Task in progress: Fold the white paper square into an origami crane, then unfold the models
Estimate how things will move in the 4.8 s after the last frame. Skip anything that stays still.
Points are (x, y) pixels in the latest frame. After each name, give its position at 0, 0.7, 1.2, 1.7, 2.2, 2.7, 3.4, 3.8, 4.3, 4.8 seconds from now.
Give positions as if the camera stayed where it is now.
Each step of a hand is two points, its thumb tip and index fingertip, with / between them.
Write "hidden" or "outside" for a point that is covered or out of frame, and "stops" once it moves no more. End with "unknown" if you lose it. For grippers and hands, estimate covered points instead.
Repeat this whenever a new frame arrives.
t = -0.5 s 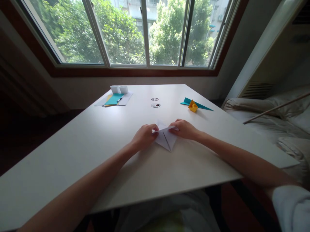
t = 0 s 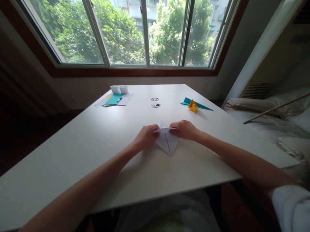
left hand: (157, 133)/(159, 135) (155, 131)/(158, 130) (154, 130)/(156, 130) (156, 131)/(157, 131) (163, 134)/(161, 131) (158, 131)/(158, 131) (159, 132)/(157, 134) (157, 133)/(156, 129) (160, 136)/(162, 133) (163, 141)/(163, 130)
right hand: (171, 131)/(172, 131) (170, 128)/(170, 126) (176, 130)/(175, 130) (171, 131)/(170, 130) (171, 129)/(172, 130) (172, 128)/(172, 130) (170, 130)/(172, 133) (169, 132)/(170, 125) (169, 134)/(166, 131) (167, 139)/(163, 128)

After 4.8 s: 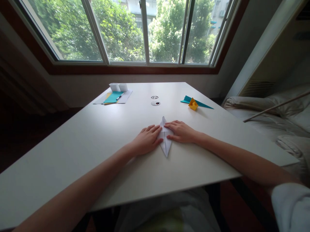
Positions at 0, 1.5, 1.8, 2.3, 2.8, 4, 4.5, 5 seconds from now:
white origami paper: (165, 137) (169, 148) stops
left hand: (163, 139)/(163, 128) (164, 142)/(163, 127) (164, 144)/(164, 128) (166, 147)/(164, 126) (166, 146)/(162, 129) stops

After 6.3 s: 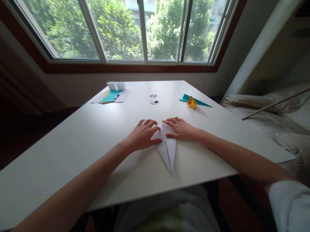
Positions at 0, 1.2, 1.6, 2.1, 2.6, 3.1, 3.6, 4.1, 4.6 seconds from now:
white origami paper: (167, 145) (164, 133) (164, 131) (163, 131) (163, 131) (163, 130) (164, 133) (162, 129) (163, 129)
left hand: (161, 140)/(161, 130) (160, 141)/(164, 131) (155, 136)/(164, 135) (155, 139)/(166, 138) (159, 139)/(163, 136) (159, 134)/(162, 135) (159, 132)/(162, 135) (160, 139)/(165, 132) (165, 146)/(164, 132)
right hand: (166, 135)/(162, 122) (168, 136)/(163, 125) (167, 134)/(163, 125) (168, 137)/(165, 137) unknown

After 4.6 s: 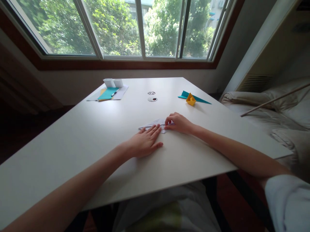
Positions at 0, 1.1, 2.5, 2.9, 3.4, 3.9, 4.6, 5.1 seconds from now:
white origami paper: (160, 126) (160, 131) (161, 134) stops
left hand: (163, 143)/(162, 129) (156, 127)/(157, 124) (157, 132)/(157, 132) (157, 133)/(157, 132) (156, 134)/(157, 134) (155, 134)/(157, 133) (157, 136)/(157, 134) (157, 135)/(155, 134)
right hand: (164, 128)/(166, 126) (163, 127)/(161, 124) (166, 129)/(163, 131) (165, 131)/(163, 131) (167, 132)/(163, 133) (168, 130)/(160, 131) (166, 135)/(167, 131) (163, 134)/(166, 130)

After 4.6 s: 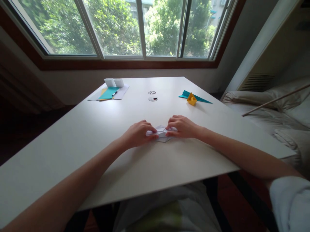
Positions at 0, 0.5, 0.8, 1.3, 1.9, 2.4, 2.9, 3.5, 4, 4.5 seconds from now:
white origami paper: (162, 133) (161, 133) (160, 132) (162, 133) (167, 137) (167, 135) (162, 131) (161, 125) (157, 130) (160, 131)
left hand: (157, 136)/(157, 134) (157, 135)/(155, 134) (154, 133)/(152, 127) (154, 137)/(154, 131) (156, 139)/(159, 134) (156, 139)/(158, 131) (157, 140)/(157, 132) (153, 130)/(150, 133) (147, 136)/(154, 130) (156, 137)/(160, 136)
right hand: (166, 135)/(168, 131) (164, 134)/(166, 129) (165, 133)/(166, 127) (165, 127)/(167, 128) (168, 134)/(165, 129) (166, 128)/(162, 127) (166, 122)/(161, 124) (168, 122)/(167, 121) (168, 131)/(165, 131) (167, 137)/(164, 135)

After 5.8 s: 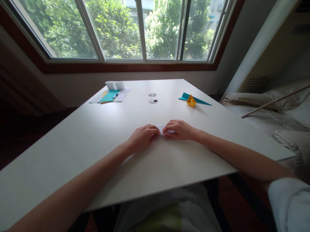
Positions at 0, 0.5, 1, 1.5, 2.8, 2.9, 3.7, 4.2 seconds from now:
left hand: (157, 135)/(161, 136) (158, 133)/(159, 133) (154, 136)/(163, 136) (150, 143)/(161, 135) (158, 133)/(155, 131) (158, 133)/(156, 132) (156, 130)/(156, 129) (152, 131)/(157, 131)
right hand: (165, 135)/(163, 135) (164, 132)/(164, 132) (165, 131)/(166, 133) (165, 131)/(163, 133) (164, 135)/(163, 137) (165, 135)/(163, 136) (164, 129)/(160, 127) (166, 129)/(163, 130)

